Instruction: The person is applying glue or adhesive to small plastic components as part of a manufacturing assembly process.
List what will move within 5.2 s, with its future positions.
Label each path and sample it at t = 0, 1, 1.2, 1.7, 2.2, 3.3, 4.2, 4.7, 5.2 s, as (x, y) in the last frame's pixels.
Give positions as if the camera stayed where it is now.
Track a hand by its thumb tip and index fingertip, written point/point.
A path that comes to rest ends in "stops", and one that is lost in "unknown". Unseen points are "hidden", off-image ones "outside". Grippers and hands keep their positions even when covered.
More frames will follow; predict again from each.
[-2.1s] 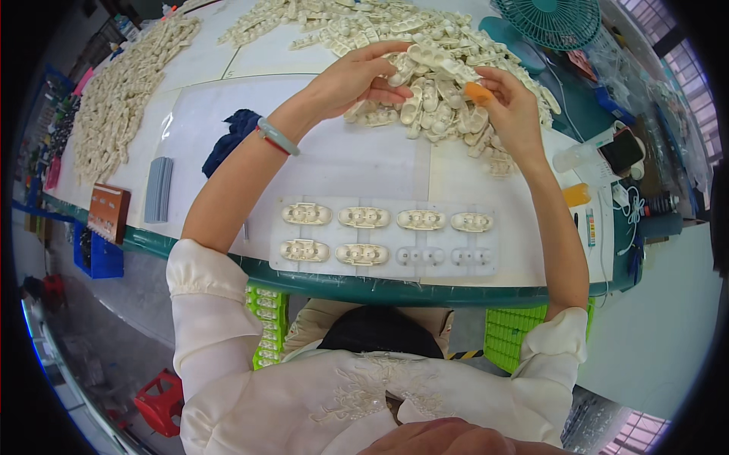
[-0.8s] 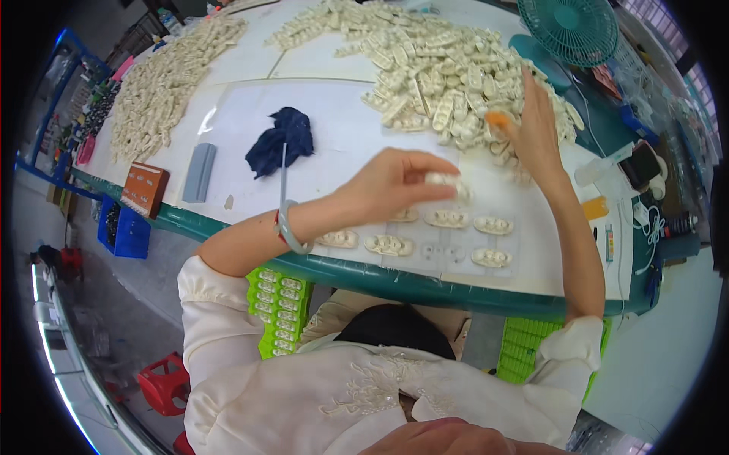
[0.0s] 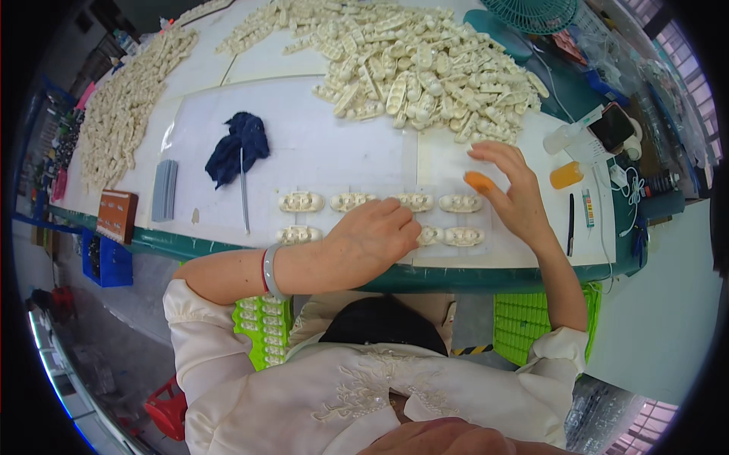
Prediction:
heap of cream plastic components: (427, 71) (427, 71) (406, 72) (411, 100) (407, 125) (418, 107) stops
clear glue bottle with green nozzle: (560, 140) (560, 140) (560, 140) (560, 140) hidden (563, 132) (542, 214) (554, 177) (447, 193)
left hand: (406, 247)/(404, 237) (354, 57)/(322, 32) (349, 26)/(323, 16) (370, 47)/(355, 39) (367, 72)/(351, 62) (549, 153)/(557, 100) (507, 256)/(546, 158) (283, 134)/(286, 117) (248, 118)/(245, 113)
right hand: (476, 182)/(476, 158) (396, 2)/outside outside/(400, 1) (388, 28)/(389, 25) (380, 49)/(374, 45) (569, 209)/(589, 201) (578, 217)/(531, 188) (577, 186)/(542, 161) (385, 200)/(404, 163)

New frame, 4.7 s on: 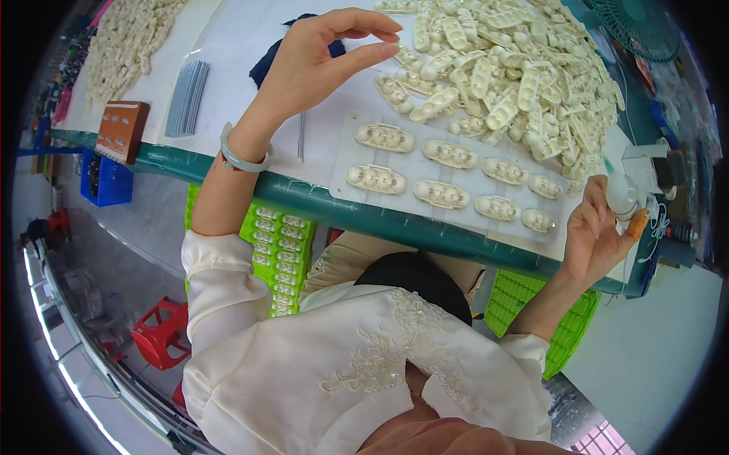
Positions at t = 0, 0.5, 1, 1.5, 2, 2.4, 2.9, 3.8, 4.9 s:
clear glue bottle with green nozzle: (621, 193) (527, 162) (488, 159) (494, 155) (490, 155) (492, 157) (510, 190) (539, 213) (581, 242)
left hand: (383, 49)/(389, 31) (336, 19)/(331, 12) (341, 24)/(338, 20) (348, 32)/(345, 31) (349, 34)/(346, 35) (350, 35)/(345, 34) (355, 42)/(352, 33) (345, 49)/(342, 38) (340, 48)/(336, 38)
right hand: (646, 217)/(626, 180) (514, 172)/(532, 135) (463, 160)/(496, 125) (476, 149)/(503, 131) (469, 148)/(498, 132) (479, 151)/(493, 119) (490, 179)/(513, 165) (522, 202)/(543, 198) (574, 222)/(584, 227)

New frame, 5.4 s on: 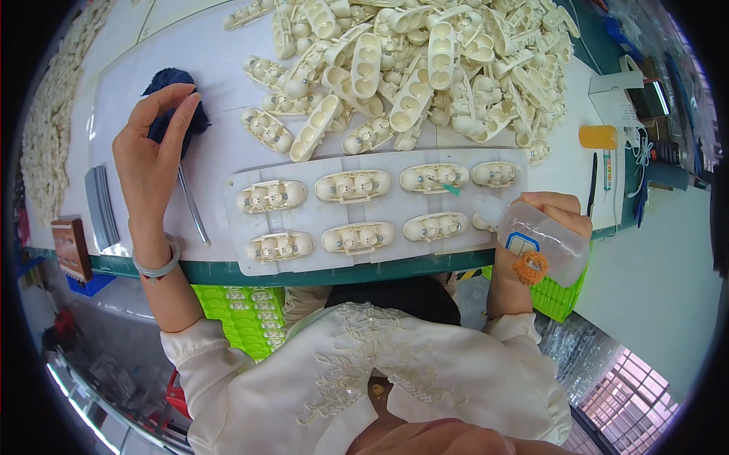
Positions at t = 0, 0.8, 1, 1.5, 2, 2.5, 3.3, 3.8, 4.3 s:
clear glue bottle with green nozzle: (541, 241) (587, 245) (587, 243) (570, 237) (578, 236) (582, 236) (421, 293) (418, 284) (440, 284)
left hand: (190, 102)/(186, 91) (194, 100)/(184, 75) (294, 184)/(291, 125) (422, 205)/(435, 169) (418, 198)/(429, 163) (424, 200)/(440, 161) (182, 77)/(178, 75) (180, 87)/(175, 80) (181, 88)/(177, 82)
right hand: (522, 209)/(535, 214) (582, 245)/(588, 215) (585, 236)/(591, 213) (550, 209)/(571, 211) (567, 220)/(578, 213) (571, 228)/(583, 208) (397, 276)/(418, 262) (404, 282)/(416, 252) (419, 276)/(434, 251)

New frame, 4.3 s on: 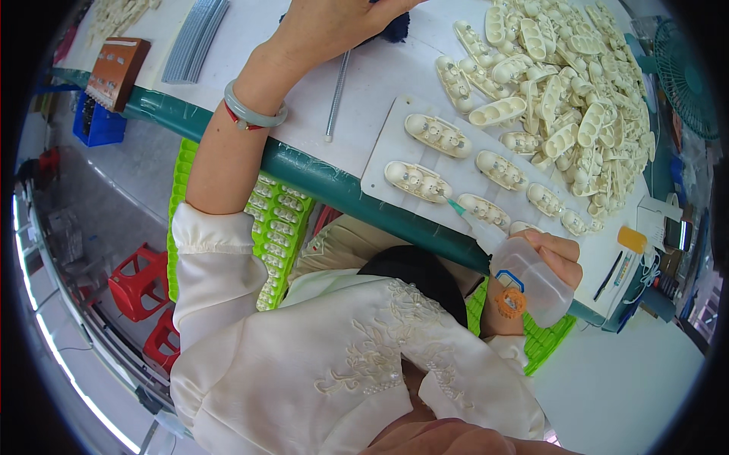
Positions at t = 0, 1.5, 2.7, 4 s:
clear glue bottle with green nozzle: (529, 279) (558, 296) (577, 311) (586, 322)
right hand: (514, 267)/(537, 251) (546, 284)/(572, 273) (564, 306)/(587, 293) (581, 320)/(591, 304)

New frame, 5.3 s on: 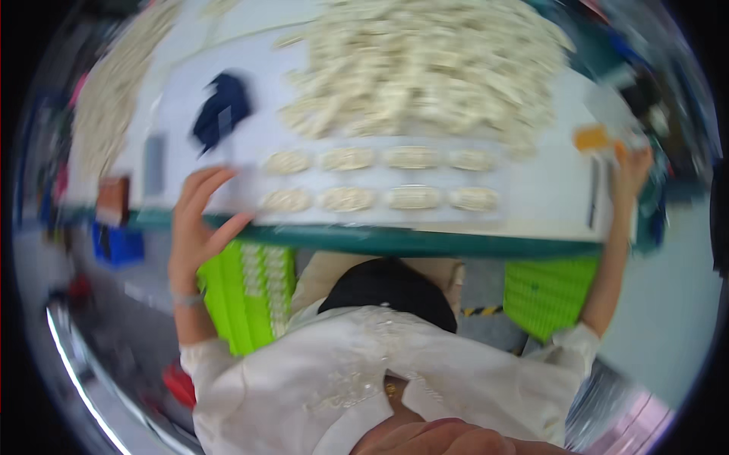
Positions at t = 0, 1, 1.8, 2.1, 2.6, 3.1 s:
thin metal rod: (228, 136) (228, 136) (228, 136) (235, 124) (208, 158) (425, 68)
left hand: (244, 216)/(228, 173) (293, 209)/(290, 179) (228, 150)/(221, 156) (238, 140)/(231, 145) (187, 180)/(189, 144) (455, 122)/(457, 117)
right hand: (616, 143)/(635, 137) (646, 204)/(648, 187) (322, 132)/(297, 114) (243, 110)/(231, 105) (267, 135)/(227, 127) (506, 152)/(496, 123)

